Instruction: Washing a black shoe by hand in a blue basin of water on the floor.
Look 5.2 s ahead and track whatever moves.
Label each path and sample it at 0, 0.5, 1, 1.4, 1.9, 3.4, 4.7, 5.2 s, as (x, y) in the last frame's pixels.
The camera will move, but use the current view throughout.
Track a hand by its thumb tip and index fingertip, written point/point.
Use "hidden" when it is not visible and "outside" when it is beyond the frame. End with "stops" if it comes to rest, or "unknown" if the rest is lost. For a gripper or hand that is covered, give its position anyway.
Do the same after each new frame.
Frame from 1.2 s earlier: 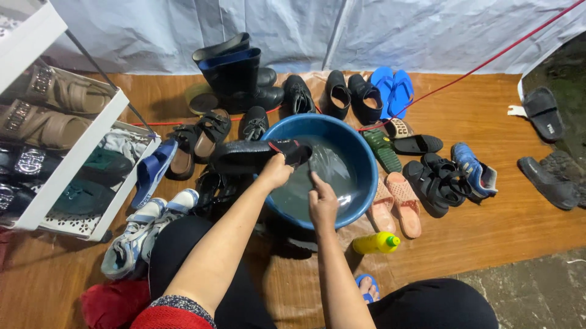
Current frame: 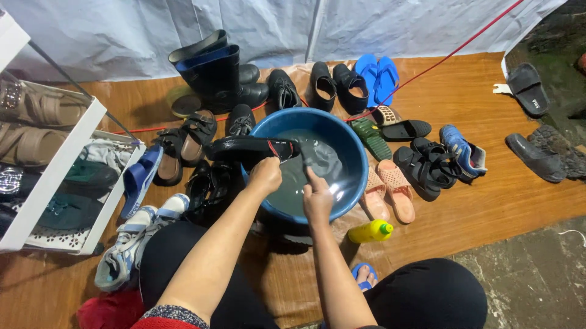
black slide sandal with red-trimmed strap: (254, 150) (252, 151) (255, 150) (248, 154) (252, 161) (280, 153) (300, 159) (292, 164)
dark scrubbing brush: (304, 162) (297, 163) (306, 162) (290, 167) (303, 166) (306, 167) (327, 147) (319, 179)
left hand: (275, 170)/(276, 170) (279, 166)/(277, 169) (282, 164)/(279, 168) (276, 165)/(275, 160) (277, 163)/(277, 154) (284, 147)/(274, 143) (276, 145)/(291, 143) (264, 155)/(278, 148)
right hand: (310, 185)/(308, 167) (302, 187)/(300, 167) (310, 184)/(310, 165) (294, 188)/(292, 170) (309, 189)/(307, 171) (301, 192)/(305, 175) (345, 166)/(334, 151) (329, 202)/(326, 195)

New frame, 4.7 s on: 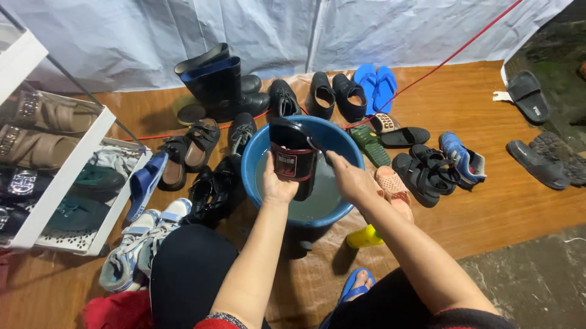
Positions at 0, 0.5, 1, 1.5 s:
dark scrubbing brush: (320, 149) (312, 180) (300, 171) (311, 168)
left hand: (270, 147)/(284, 146) (259, 157)/(273, 150) (257, 154)/(268, 149) (262, 156)/(274, 151)
right hand: (337, 167)/(327, 153) (322, 203)/(319, 195) (319, 191)/(310, 183) (322, 183)/(315, 179)

